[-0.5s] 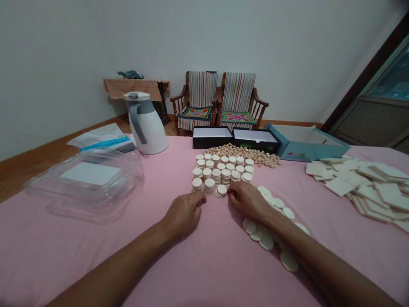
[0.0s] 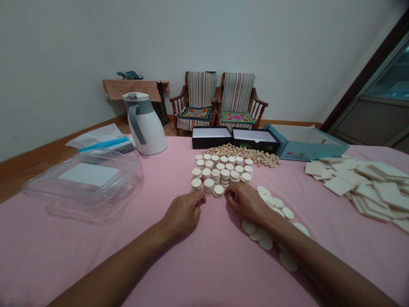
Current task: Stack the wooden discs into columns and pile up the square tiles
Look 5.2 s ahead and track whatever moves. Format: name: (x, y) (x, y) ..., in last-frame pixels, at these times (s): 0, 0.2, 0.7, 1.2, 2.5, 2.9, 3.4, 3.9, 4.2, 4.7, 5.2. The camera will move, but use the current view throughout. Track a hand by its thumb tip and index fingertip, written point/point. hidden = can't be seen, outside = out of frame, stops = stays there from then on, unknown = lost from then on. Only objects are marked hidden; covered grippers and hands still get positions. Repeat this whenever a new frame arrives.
left hand: (195, 207)/(204, 205) (196, 207)/(207, 204) (201, 208)/(214, 194) (204, 207)/(217, 196) (198, 205)/(205, 205) (198, 205)/(205, 205) (197, 207)/(205, 206) (196, 207)/(207, 202) (196, 207)/(206, 204) stops
right hand: (231, 196)/(228, 199) (230, 193)/(227, 193) (231, 197)/(228, 199) (229, 198)/(225, 198) (220, 191)/(215, 181) (215, 194)/(213, 181) (214, 195)/(210, 182) (214, 196)/(210, 184) (220, 194)/(218, 184) (226, 205)/(220, 202) (244, 210)/(238, 208)

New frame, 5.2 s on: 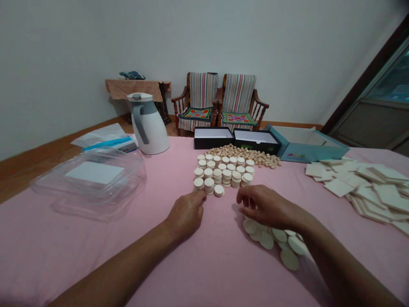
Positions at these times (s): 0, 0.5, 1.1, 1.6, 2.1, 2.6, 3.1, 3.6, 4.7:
round wooden disc: hidden (235, 210) (218, 188) (219, 187) (219, 187) hidden hidden hidden hidden
round wooden disc: hidden hidden hidden (250, 214) (235, 202) (219, 186) (219, 186) (219, 186) hidden
round wooden disc: hidden hidden (255, 236) (255, 236) (255, 236) (255, 236) (255, 237) (231, 216) (219, 186)
right hand: (245, 210)/(239, 208) (239, 214)/(234, 208) (218, 194)/(222, 187) (257, 218)/(249, 210) (240, 207)/(235, 201) (221, 191)/(220, 186) (258, 242)/(249, 229) (243, 214)/(241, 216) (232, 204)/(231, 200)

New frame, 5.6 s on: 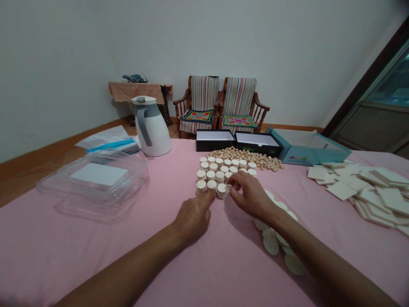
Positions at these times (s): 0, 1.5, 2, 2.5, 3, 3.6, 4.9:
round wooden disc: hidden hidden (261, 200) (231, 188) (222, 186) stops
round wooden disc: hidden hidden hidden hidden hidden (264, 191) (234, 194)
left hand: (204, 210)/(216, 197) (204, 208)/(212, 205) (205, 206)/(212, 206) (204, 209)/(216, 198) (203, 210)/(218, 194) (205, 206)/(212, 207) (204, 208)/(212, 208)
right hand: (232, 190)/(227, 188) (243, 201)/(238, 201) (264, 202)/(262, 200) (232, 192)/(231, 189) (227, 184)/(228, 182) (261, 192)/(262, 188) (244, 200)/(240, 205)

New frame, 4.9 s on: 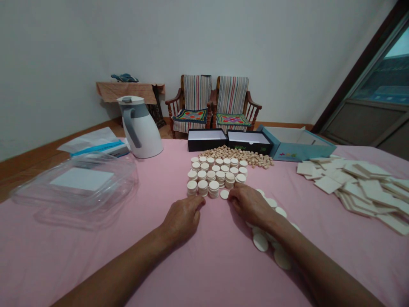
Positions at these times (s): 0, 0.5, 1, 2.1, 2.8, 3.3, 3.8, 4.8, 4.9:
round wooden disc: hidden hidden hidden hidden hidden hidden (247, 203) (235, 202) (235, 201)
right hand: (235, 199)/(231, 204) (237, 194)/(232, 197) (258, 185)/(255, 188) (231, 199)/(227, 194) (228, 198)/(228, 194) (226, 197)/(226, 195) (245, 196)/(240, 194) (239, 200)/(236, 198) (239, 204)/(236, 199)

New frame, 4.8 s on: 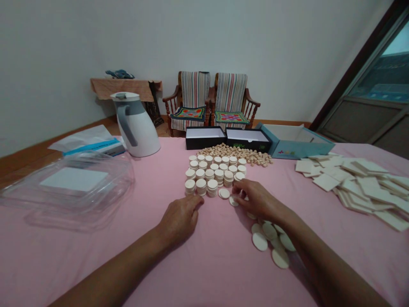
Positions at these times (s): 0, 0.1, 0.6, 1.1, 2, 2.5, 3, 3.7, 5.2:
round wooden disc: (234, 201) (234, 200) (230, 191) (224, 192) (223, 191) (223, 191) hidden hidden hidden
round wooden disc: hidden hidden hidden hidden (246, 201) (245, 201) (224, 190) (223, 190) hidden
round wooden disc: hidden hidden hidden hidden hidden hidden (258, 193) (259, 192) (224, 190)
right hand: (237, 199)/(235, 197) (237, 203)/(235, 197) (236, 198)/(232, 191) (233, 195)/(228, 192) (251, 192)/(245, 192) (245, 201)/(245, 199) (229, 197)/(220, 188) (259, 192)/(260, 190) (254, 204)/(240, 200)

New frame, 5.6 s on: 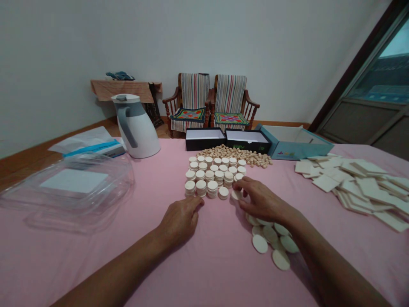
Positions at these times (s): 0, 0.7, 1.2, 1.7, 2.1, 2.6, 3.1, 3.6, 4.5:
round wooden disc: (236, 194) (223, 190) (223, 190) (223, 190) (223, 190) hidden hidden hidden hidden
round wooden disc: hidden hidden (253, 216) (234, 205) (236, 207) (224, 189) (223, 189) (223, 189) hidden
round wooden disc: hidden hidden hidden hidden hidden hidden (249, 214) (238, 207) (223, 188)
right hand: (243, 201)/(236, 195) (233, 193)/(227, 188) (258, 222)/(251, 213) (244, 206)/(236, 202) (243, 209)/(234, 204) (225, 195)/(229, 193) (254, 218)/(250, 211) (242, 211)/(236, 203) (228, 193)/(227, 188)

